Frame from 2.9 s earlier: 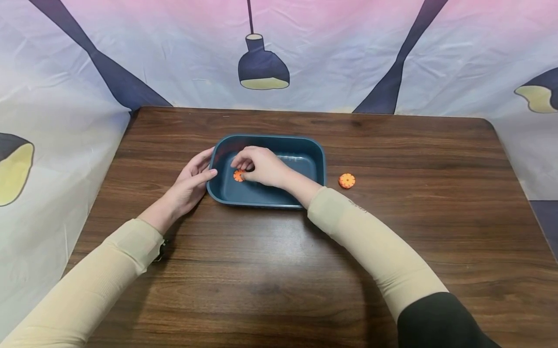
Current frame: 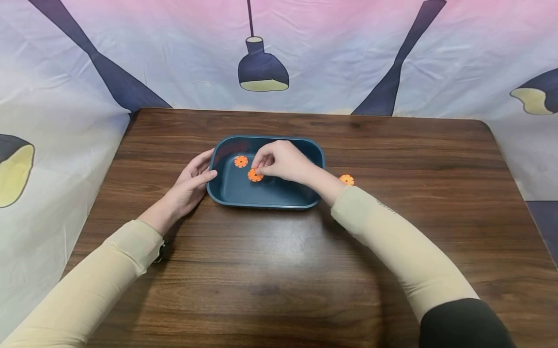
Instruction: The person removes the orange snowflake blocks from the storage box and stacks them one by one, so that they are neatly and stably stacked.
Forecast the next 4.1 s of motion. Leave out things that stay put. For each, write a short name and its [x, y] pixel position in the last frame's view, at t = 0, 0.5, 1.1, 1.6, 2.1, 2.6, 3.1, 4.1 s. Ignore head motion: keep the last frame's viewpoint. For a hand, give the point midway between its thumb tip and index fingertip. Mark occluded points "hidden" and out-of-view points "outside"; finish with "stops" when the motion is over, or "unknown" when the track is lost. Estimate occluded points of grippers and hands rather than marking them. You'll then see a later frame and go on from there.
orange snowflake block: [255, 175] [292, 162] [338, 161] [348, 173] [348, 178] stops
right hand: [248, 171] [287, 157] [333, 156] [343, 166] [342, 172] [342, 174] [341, 170] [289, 154]

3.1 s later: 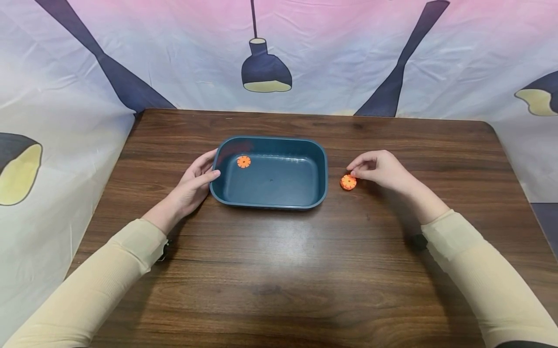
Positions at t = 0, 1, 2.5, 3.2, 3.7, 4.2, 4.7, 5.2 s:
orange snowflake block: [244, 161] [244, 161] [244, 162] [244, 162] [248, 169] [251, 174] [255, 176] [260, 182]
right hand: [343, 171] [292, 155] [234, 162] [233, 162] [235, 167] [236, 175] [240, 180] [247, 180]

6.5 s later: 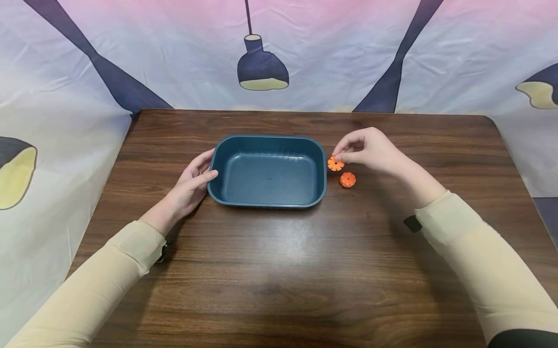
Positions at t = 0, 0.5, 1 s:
orange snowflake block: [336, 163] [348, 174] [348, 177]
right hand: [328, 157] [340, 167] [342, 171]

